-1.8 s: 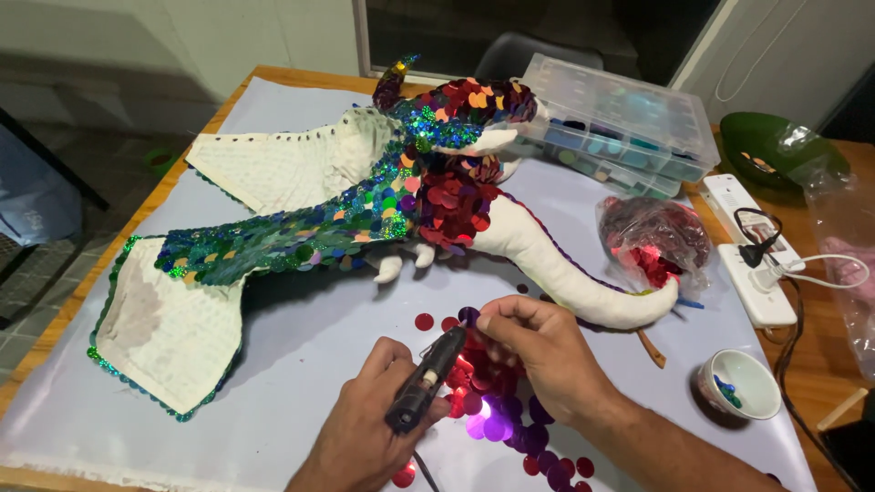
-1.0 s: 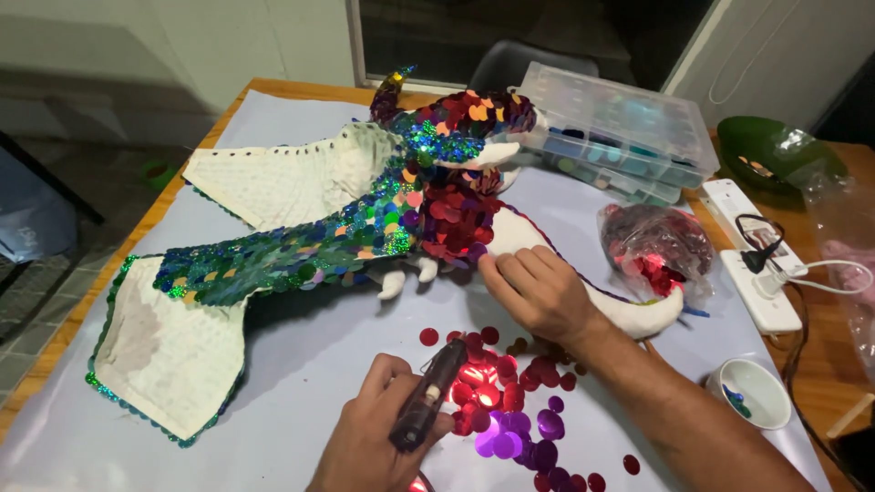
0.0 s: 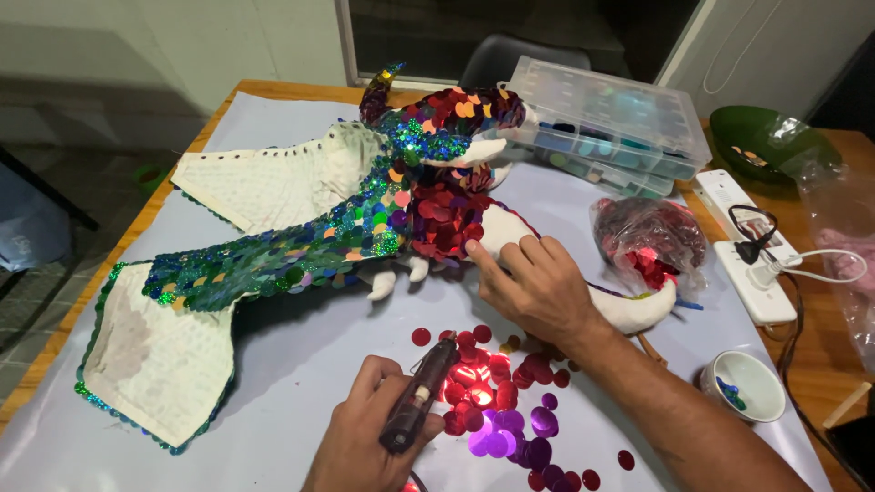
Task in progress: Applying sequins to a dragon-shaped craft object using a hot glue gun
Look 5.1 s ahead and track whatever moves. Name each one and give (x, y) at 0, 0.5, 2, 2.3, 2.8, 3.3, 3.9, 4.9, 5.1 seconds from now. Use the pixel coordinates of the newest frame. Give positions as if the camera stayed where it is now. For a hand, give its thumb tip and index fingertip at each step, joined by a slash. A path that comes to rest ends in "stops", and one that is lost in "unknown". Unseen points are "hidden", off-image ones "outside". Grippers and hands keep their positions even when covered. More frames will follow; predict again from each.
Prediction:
black hot glue gun: (418, 396) (418, 397) (422, 401) (422, 406) (392, 388) (361, 382) (415, 400) stops
purple sequin: hidden hidden (480, 328) (481, 332) (453, 362) (423, 396) (462, 326) stops
left hand: (443, 419)/(422, 401) (440, 421)/(422, 396) (447, 428)/(429, 408) (448, 435)/(432, 410) (436, 405)/(427, 392) (414, 384)/(406, 383) (438, 430)/(421, 404) (441, 415)/(422, 415) (442, 416)/(419, 413)
right hand: (487, 266)/(471, 241) (512, 361)/(523, 372) (488, 327)/(492, 331) (489, 335)/(491, 329) (448, 395)/(454, 376) (434, 395)/(431, 401) (475, 328)/(472, 335) stops

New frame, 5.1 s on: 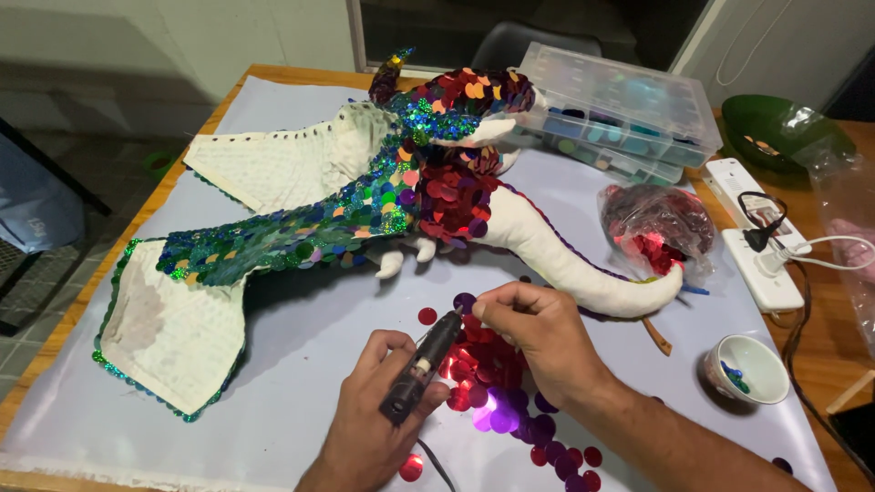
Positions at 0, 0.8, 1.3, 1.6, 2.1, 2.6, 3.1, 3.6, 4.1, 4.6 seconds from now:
purple sequin: (465, 303) (464, 244) stops
left hand: (444, 384)/(422, 385) (446, 387)/(423, 365) stops
right hand: (477, 307)/(474, 313) (461, 247)/(480, 270) (464, 242)/(478, 261) (469, 241)/(468, 243) (484, 249)/(460, 239) (465, 242)/(456, 236) (473, 244)/(458, 240) (478, 237)/(458, 236) (475, 251)/(461, 241) (465, 254)/(479, 260)

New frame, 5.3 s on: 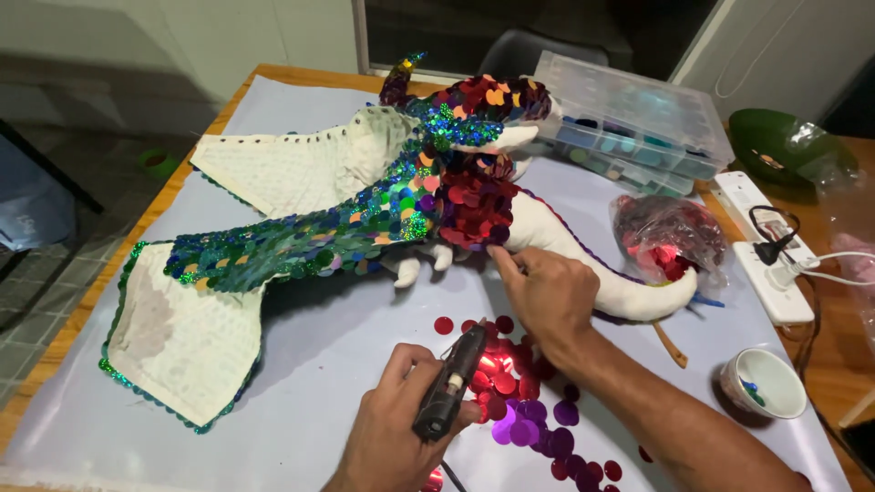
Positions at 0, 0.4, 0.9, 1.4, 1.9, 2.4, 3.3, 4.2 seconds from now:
red sequin: hidden hidden hidden hidden (566, 353) (567, 359) (502, 337) (510, 328)
right hand: (491, 250)/(517, 279) (517, 264)/(524, 274) (575, 431)/(557, 398) (566, 419)/(564, 398) (566, 363)/(557, 341) (572, 369)/(560, 348) (508, 338)/(509, 317) (516, 324)/(502, 322)

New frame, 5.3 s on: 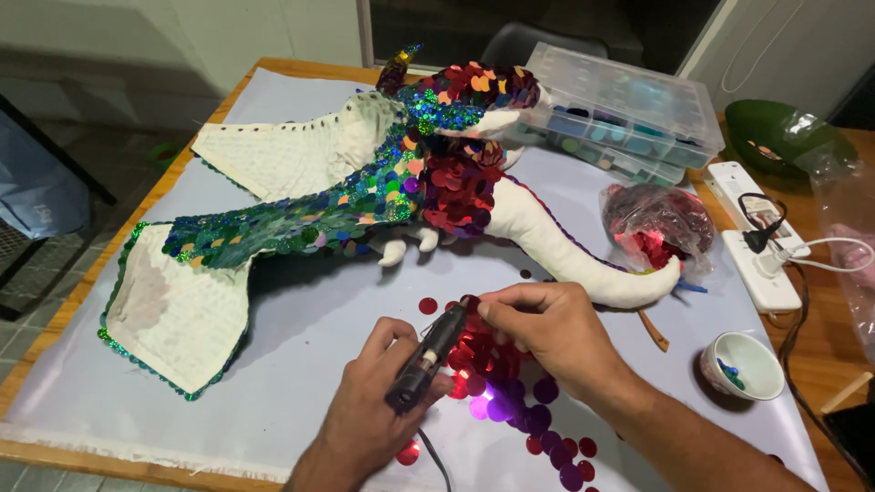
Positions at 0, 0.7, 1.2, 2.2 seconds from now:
black hot glue gun: (427, 358) (428, 353) (427, 356) (397, 383)
red sequin: (470, 303) (485, 275) (476, 244) (546, 237)
left hand: (450, 381)/(429, 372) (452, 374)/(429, 367) (449, 379)/(427, 364) (390, 429)/(389, 347)
right hand: (482, 306)/(474, 312) (497, 283)/(492, 289) (473, 245)/(481, 251) (553, 247)/(558, 240)

